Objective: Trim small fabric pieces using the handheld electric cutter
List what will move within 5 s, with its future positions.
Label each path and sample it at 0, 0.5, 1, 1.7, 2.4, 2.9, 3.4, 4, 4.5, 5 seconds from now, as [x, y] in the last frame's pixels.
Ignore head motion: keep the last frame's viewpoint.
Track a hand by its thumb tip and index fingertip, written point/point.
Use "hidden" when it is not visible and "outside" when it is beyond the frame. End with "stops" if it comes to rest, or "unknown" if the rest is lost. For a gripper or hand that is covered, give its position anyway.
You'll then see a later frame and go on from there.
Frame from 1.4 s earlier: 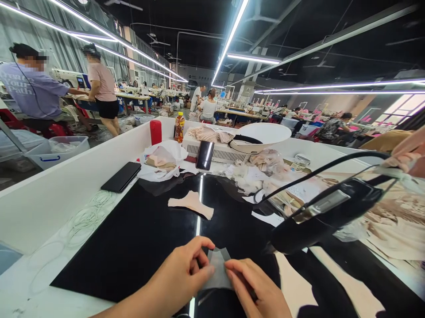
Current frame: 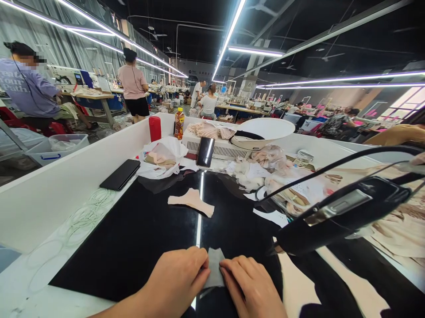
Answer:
translucent gray fabric piece: [214, 269] [219, 263] [220, 262] [220, 263] [221, 266] [222, 266] [229, 280] stops
black handheld electric cutter: [339, 213] [339, 213] [339, 213] [339, 213] [339, 213] [339, 213] [339, 213] [290, 218] [281, 214] [279, 214]
left hand: [203, 269]/[202, 274] [221, 275]/[223, 276] [231, 287]/[226, 271] [230, 289]/[225, 269] [229, 292]/[226, 270] [229, 291]/[227, 268] [234, 306]/[222, 277] stops
right hand: [228, 269]/[220, 268] [228, 270]/[221, 270] [228, 271]/[221, 269] [228, 270]/[222, 268] [231, 273]/[223, 271] [231, 272]/[222, 269] [325, 260]/[404, 249] [260, 216]/[275, 203] [250, 214]/[268, 203] [250, 212]/[265, 203]

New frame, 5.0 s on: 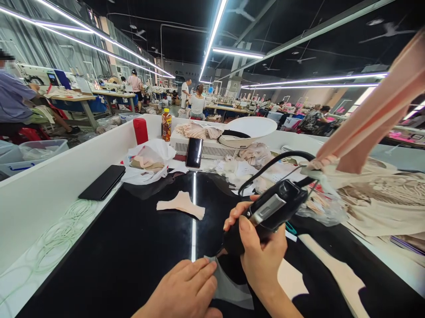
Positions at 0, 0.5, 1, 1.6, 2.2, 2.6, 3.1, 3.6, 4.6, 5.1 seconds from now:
translucent gray fabric piece: [224, 285] [223, 285] [222, 284] [224, 283] [229, 286] [205, 268] [203, 266] stops
black handheld electric cutter: [264, 215] [259, 215] [254, 212] [315, 246] [355, 281] [355, 280] [354, 279] [355, 279] [354, 266] [339, 263]
left hand: [227, 316]/[213, 282] [228, 313]/[213, 281] [230, 317]/[213, 283] [221, 306]/[219, 280] [226, 299]/[223, 310] [238, 296]/[237, 306] [239, 290]/[233, 304] [246, 295]/[238, 307] [243, 296]/[236, 313] [243, 298]/[236, 310]
right hand: [238, 213]/[252, 202] [235, 214]/[247, 203] [230, 211]/[242, 201] [279, 238]/[289, 222] [305, 270]/[316, 249] [301, 269]/[314, 248] [303, 268]/[314, 248] [304, 269]/[317, 249] [305, 254]/[317, 238] [295, 251]/[308, 237]

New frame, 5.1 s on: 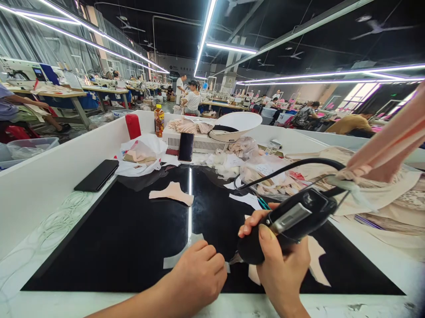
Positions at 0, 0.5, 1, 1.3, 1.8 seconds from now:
translucent gray fabric piece: [189, 246] [190, 245] [199, 242] [196, 253] [178, 262]
black handheld electric cutter: [287, 223] [293, 230] [281, 220] [249, 215] [211, 210]
left hand: [224, 266]/[218, 276] [226, 268]/[220, 275] [215, 273]/[217, 269] [166, 275]/[175, 256] [164, 271]/[171, 258]
right hand: [258, 220]/[270, 209] [262, 229]/[273, 216] [246, 220]/[265, 206] [219, 216]/[234, 203] [183, 217]/[198, 199]

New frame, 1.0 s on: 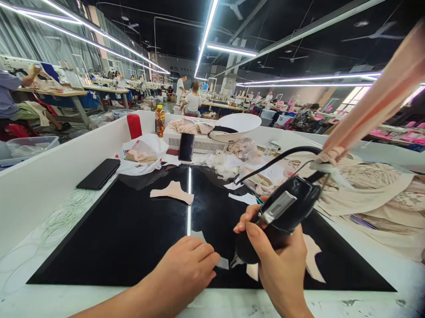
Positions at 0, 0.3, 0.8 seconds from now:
translucent gray fabric piece: [199, 239] [196, 250] [178, 258]
black handheld electric cutter: [278, 216] [247, 212] [211, 207]
left hand: [214, 268]/[216, 265] [166, 271]/[175, 253] [164, 267]/[172, 255]
right hand: [244, 217]/[263, 204] [219, 213]/[233, 201] [185, 213]/[199, 197]

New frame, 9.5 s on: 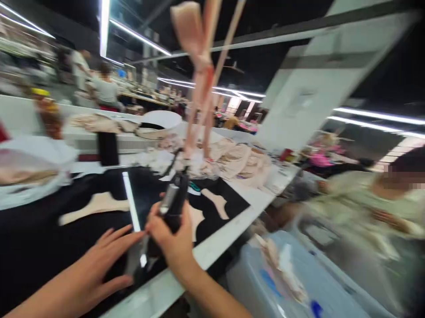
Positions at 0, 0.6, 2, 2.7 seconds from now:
black handheld electric cutter: [171, 205] [163, 191] [159, 195] [158, 202]
left hand: [134, 278]/[147, 240] [132, 287]/[140, 235] [132, 303]/[141, 230] [131, 307]/[140, 231]
right hand: [146, 214]/[158, 202] [142, 196]/[156, 186] [134, 204]/[148, 191] [134, 216]/[146, 201]

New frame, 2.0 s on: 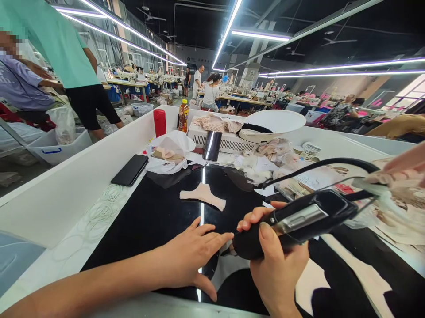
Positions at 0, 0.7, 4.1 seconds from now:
black handheld electric cutter: [295, 223] [296, 234] hidden
right hand: [256, 216]/[270, 207] [258, 232]/[270, 219] unknown

